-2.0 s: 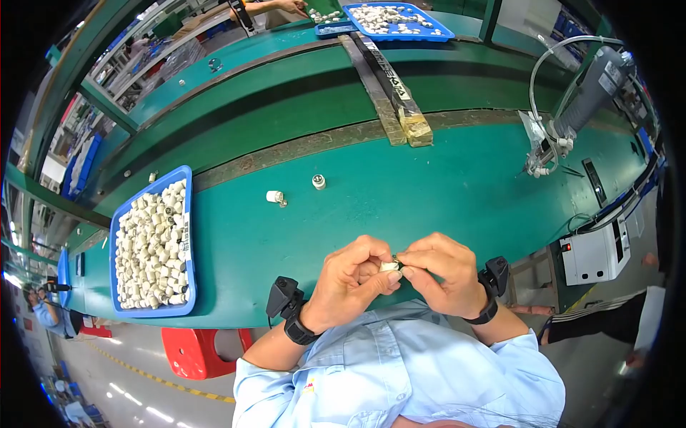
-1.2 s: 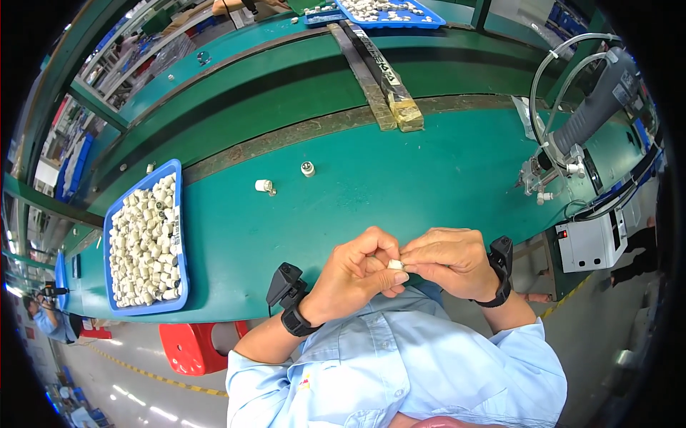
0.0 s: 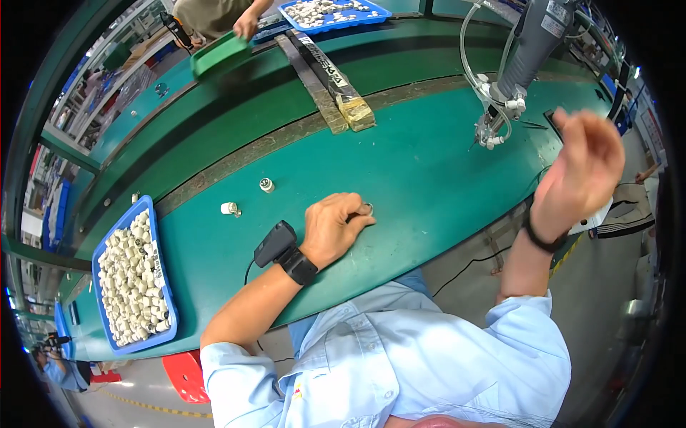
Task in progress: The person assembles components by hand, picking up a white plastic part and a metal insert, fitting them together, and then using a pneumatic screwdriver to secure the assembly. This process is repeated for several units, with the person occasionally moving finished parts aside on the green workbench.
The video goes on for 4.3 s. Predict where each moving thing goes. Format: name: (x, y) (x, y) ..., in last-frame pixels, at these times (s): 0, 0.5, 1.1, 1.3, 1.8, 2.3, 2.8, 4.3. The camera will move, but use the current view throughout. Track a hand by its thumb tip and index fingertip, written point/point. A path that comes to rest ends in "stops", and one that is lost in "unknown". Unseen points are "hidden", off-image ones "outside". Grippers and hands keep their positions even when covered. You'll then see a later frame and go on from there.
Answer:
gray pneumatic screwdriver: (525, 56) (516, 76) (440, 88) (432, 88) (421, 86) (458, 73) (416, 88) (501, 59)
white plastic socket with metal insert: (367, 209) (365, 208) (365, 208) (364, 207) (364, 207) (363, 209) (364, 209) (235, 214)
left hand: (370, 221)/(364, 218) (364, 216)/(360, 217) (365, 216)/(358, 218) (365, 216)/(360, 219) (366, 217)/(358, 219) (366, 214)/(354, 197) (366, 214)/(352, 195) (242, 205)/(241, 198)
right hand: (574, 126)/(590, 109) (526, 50)/(502, 14) (407, 76)/(415, 28) (403, 77)/(410, 30) (376, 97)/(385, 40) (435, 35)/outside (380, 78)/(391, 29) (492, 34)/(490, 6)

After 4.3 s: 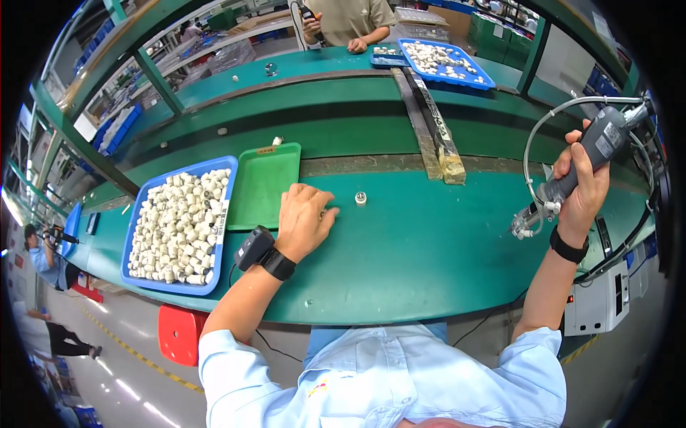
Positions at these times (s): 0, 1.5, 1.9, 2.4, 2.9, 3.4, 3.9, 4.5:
gray pneumatic screwdriver: (579, 166) (599, 172) stops
white plastic socket with metal insert: (278, 141) (442, 225) (452, 263) (451, 263) (445, 257) (444, 263) (437, 262) (435, 272)
left hand: (329, 207)/(331, 201) (419, 225)/(423, 209) (429, 267)/(430, 244) (429, 273)/(433, 258) (423, 277)/(423, 266) (428, 285)/(425, 269) (429, 286)/(424, 270) (425, 295)/(425, 276)
right hand: (579, 146)/(583, 120) (511, 260)/(536, 239) (444, 267)/(446, 253) (442, 268)/(443, 261) (441, 264)/(437, 257) (435, 278)/(437, 271) (434, 280)/(436, 272) (432, 288)/(436, 279)

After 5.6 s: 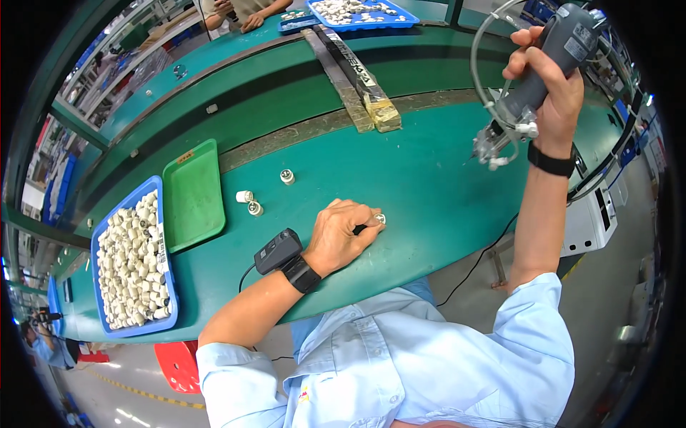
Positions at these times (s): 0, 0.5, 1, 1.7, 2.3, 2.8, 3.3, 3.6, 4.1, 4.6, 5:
gray pneumatic screwdriver: (539, 77) (460, 99) (448, 104) (455, 105) (449, 114) (443, 123) (435, 125) (447, 122) (442, 113) (422, 116) (503, 90)
left hand: (378, 228)/(373, 226) (379, 227)/(367, 229) (374, 227)/(370, 228) (376, 227)/(371, 227) (377, 229)/(369, 227) (373, 226)/(369, 228) (374, 227)/(370, 226) (378, 227)/(371, 227) (377, 225)/(371, 226) (375, 224)/(369, 226) (380, 222)/(371, 213)
right hand: (538, 52)/(531, 23) (433, 98)/(450, 39) (414, 102)/(433, 41) (439, 82)/(451, 27) unknown

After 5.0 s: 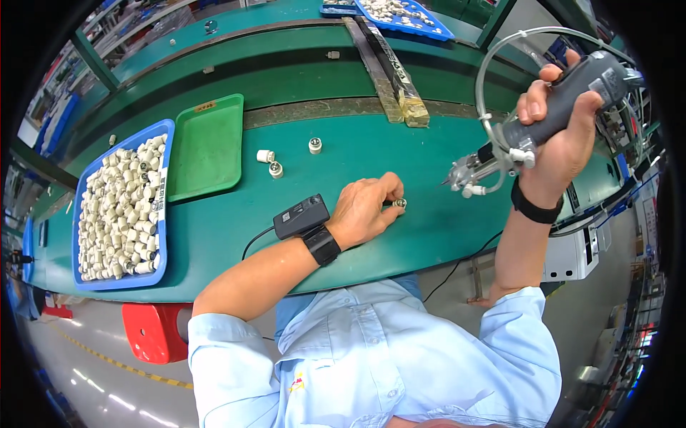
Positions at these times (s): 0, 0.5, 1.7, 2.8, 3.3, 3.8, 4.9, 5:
gray pneumatic screwdriver: (549, 113) (511, 111) (481, 115) (588, 113) stops
white plastic socket with metal insert: (400, 203) (398, 204) (398, 202) hidden hidden hidden (314, 146) (314, 146)
white plastic socket with metal insert: (333, 55) (333, 55) (333, 55) (333, 55) (333, 55) (376, 34) hidden hidden
white plastic socket with metal insert: (208, 70) (208, 70) (208, 70) (208, 70) (208, 70) (208, 70) (272, 60) (238, 74)
left hand: (398, 209)/(393, 198) (396, 211)/(391, 186) (395, 209)/(392, 183) (354, 147)/(358, 130) (343, 89)/(341, 81) (341, 67)/(342, 56) (256, 86)/(244, 80) (227, 100)/(215, 95)
right hand: (564, 94)/(557, 52) (507, 88)/(520, 49) (452, 109)/(469, 54) (609, 200)/(463, 280) (618, 240)/(574, 287) (608, 123)/(573, 120) (597, 189)/(576, 173) (601, 198)/(588, 194)

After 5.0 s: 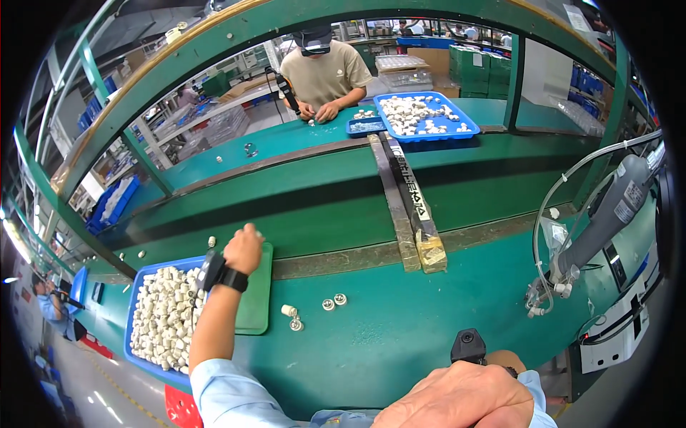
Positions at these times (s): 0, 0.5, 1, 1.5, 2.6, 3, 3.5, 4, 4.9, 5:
white plastic socket with metal insert: (258, 235) (233, 274) stops
white plastic socket with metal insert: (212, 242) (227, 254) (247, 270) (274, 289) (357, 368) (364, 368) (378, 377) (381, 381) (386, 384) (386, 383)
left hand: (263, 239)/(252, 233) (223, 230)/(221, 226) (221, 232)/(219, 226) (268, 279)/(275, 258) (367, 366)/(371, 339) (375, 365)/(377, 346) (381, 376)/(383, 362) (386, 378)/(387, 367) (391, 384)/(391, 369) (393, 383)/(393, 369)

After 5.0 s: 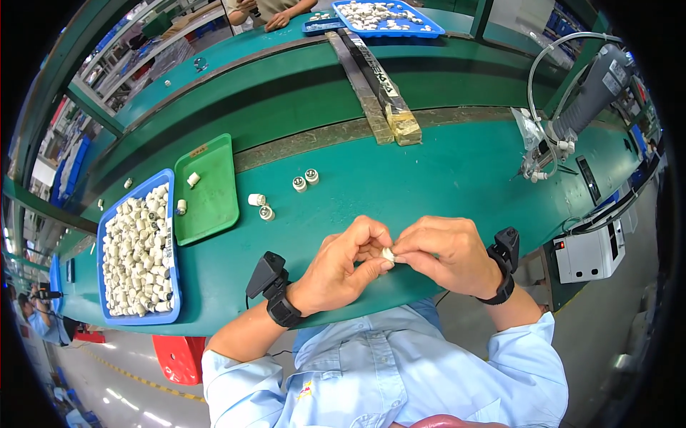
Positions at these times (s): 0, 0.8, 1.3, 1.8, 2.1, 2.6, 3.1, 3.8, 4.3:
gray pneumatic screwdriver: (587, 102) (587, 102) (587, 102) (587, 102) (587, 102) (543, 113) (479, 130) (449, 132) (515, 125)
white plastic socket with metal insert: (388, 255) (407, 254) (408, 256) (396, 229) (388, 230) (391, 228) stops
left hand: (389, 264)/(388, 246) (408, 263)/(409, 254) (408, 265)/(407, 256) (392, 243)/(394, 239) (381, 239)/(381, 235) (388, 237)/(384, 235) (393, 238)/(380, 238) (391, 237)/(383, 238) (394, 233)/(387, 218)
right hand: (405, 256)/(400, 246) (418, 255)/(426, 225) (419, 257)/(425, 228) (535, 225)/(559, 210) (626, 123)/(618, 93) (547, 89)/(538, 38) (453, 112)/(477, 47) (426, 120)/(447, 56) (493, 77)/(519, 27)

